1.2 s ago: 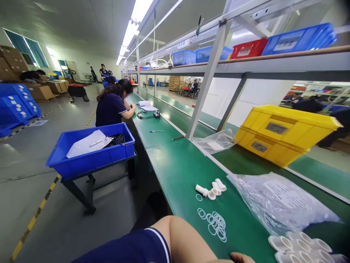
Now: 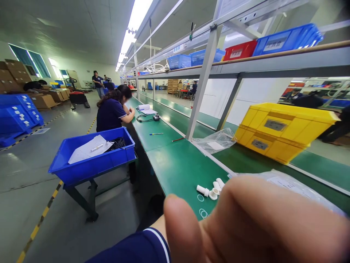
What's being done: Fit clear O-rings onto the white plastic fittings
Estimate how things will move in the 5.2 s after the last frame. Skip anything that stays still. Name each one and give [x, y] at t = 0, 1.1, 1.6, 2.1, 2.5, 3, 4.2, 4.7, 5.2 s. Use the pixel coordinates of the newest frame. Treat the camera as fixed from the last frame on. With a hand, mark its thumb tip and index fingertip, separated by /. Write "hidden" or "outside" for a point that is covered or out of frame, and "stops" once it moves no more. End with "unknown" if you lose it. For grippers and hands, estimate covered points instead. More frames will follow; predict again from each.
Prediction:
white plastic fitting: [203, 191] [203, 191] [203, 191] [203, 191] [202, 190] [217, 199] [244, 218] [247, 220] [247, 225]
clear O-ring: hidden hidden hidden hidden hidden hidden [261, 231] [253, 222] hidden

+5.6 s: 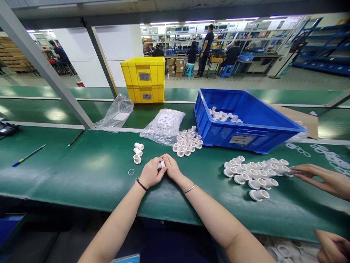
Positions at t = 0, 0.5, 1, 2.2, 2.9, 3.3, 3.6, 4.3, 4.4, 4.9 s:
white plastic fitting: [161, 165] [160, 162] [160, 161] [156, 159] [199, 149] [199, 152] stops
white plastic fitting: [137, 159] [137, 159] [137, 159] [137, 159] [137, 159] [137, 159] [132, 156] [144, 160] [145, 162] [152, 167]
left hand: [165, 167]/[164, 161] [163, 164]/[164, 159] [162, 163]/[162, 158] [153, 154]/[155, 154] [128, 154]/[128, 151] [138, 162]/[137, 155] [134, 160]/[130, 155] [147, 162]/[143, 158] [147, 163]/[145, 160] [161, 170]/[153, 164]
right hand: [163, 155]/[161, 162] [163, 155]/[159, 158] [163, 156]/[157, 157] [159, 158]/[158, 157] [196, 151]/[200, 146] [198, 151]/[202, 144] [167, 162]/[164, 156] [158, 168]/[159, 166] [158, 168]/[160, 166] [158, 168]/[162, 167]

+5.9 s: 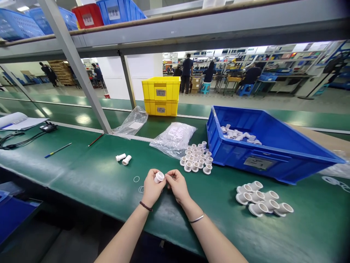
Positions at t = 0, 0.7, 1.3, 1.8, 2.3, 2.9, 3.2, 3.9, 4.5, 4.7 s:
white plastic fitting: [159, 178] [160, 178] [160, 180] [162, 184] [159, 179] [187, 164] [206, 168] [201, 176] stops
white plastic fitting: [121, 157] [121, 157] [121, 157] [121, 157] [121, 157] hidden hidden [119, 164] [144, 179] [148, 176]
white plastic fitting: [127, 160] [127, 160] [127, 160] [127, 160] [127, 160] [127, 160] [133, 165] [117, 169] [140, 180] [141, 188]
left hand: [165, 178]/[159, 174] [164, 179]/[161, 176] [164, 182]/[161, 177] [166, 187]/[165, 183] [158, 178]/[159, 176] [143, 163]/[141, 157] [140, 166]/[142, 163] [125, 160]/[124, 160] [146, 170]/[146, 167] [146, 172]/[149, 170]
right hand: [165, 175]/[168, 175] [166, 175]/[166, 176] [164, 177]/[163, 177] [164, 176]/[166, 178] [164, 177]/[163, 177] [189, 164]/[191, 159] [202, 168]/[205, 164] [161, 188]/[160, 185] [164, 182]/[163, 182] [165, 180]/[164, 181]

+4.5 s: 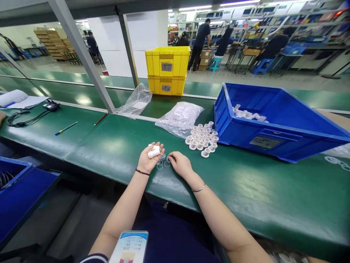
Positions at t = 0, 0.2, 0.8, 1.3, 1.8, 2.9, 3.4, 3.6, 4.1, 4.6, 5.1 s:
white plastic fitting: [154, 153] [158, 151] [169, 157] [169, 158] [172, 161] [195, 145] [196, 147] [197, 151] stops
white plastic fitting: [156, 148] [159, 155] [171, 165] hidden hidden [172, 156] [160, 148] [163, 150] [167, 156] [178, 162] [182, 156]
clear O-ring: [168, 159] [170, 158] [171, 152] [170, 155] hidden hidden hidden hidden hidden hidden hidden
left hand: [153, 147]/[153, 144] [154, 149]/[157, 147] [173, 158]/[172, 151] [174, 160]/[173, 157] [175, 164]/[173, 156] [160, 159]/[162, 156] [156, 155]/[156, 150] [158, 157]/[157, 153] [163, 160]/[160, 155] [171, 165]/[168, 162] [170, 161]/[167, 157]
right hand: [170, 158]/[169, 158] [171, 156]/[170, 157] [175, 152]/[173, 151] [172, 153]/[171, 154] [173, 151]/[173, 155] [190, 147]/[194, 143] [191, 149]/[190, 145] [172, 160]/[170, 154] [170, 159]/[172, 160] [169, 159]/[169, 160] [171, 155]/[170, 158]

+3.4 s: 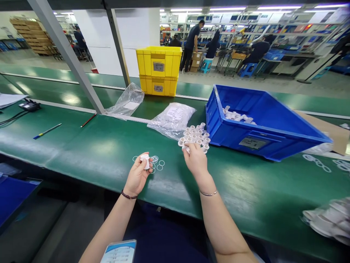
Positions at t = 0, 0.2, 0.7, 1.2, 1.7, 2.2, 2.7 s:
white plastic fitting: [145, 161] [149, 163] [151, 164] [157, 168] [158, 166] [159, 163] [166, 151]
left hand: [147, 159]/[147, 154] [149, 161]/[149, 157] [155, 165]/[152, 159] [163, 170]/[161, 166] [162, 166]/[159, 161] [164, 163]/[163, 159] [165, 155]/[167, 149]
right hand: [183, 151]/[183, 147] [165, 163]/[162, 157] [163, 163]/[164, 163] [161, 163]/[161, 164] [163, 159]/[162, 162] [164, 159]/[161, 160] [168, 160]/[166, 156]

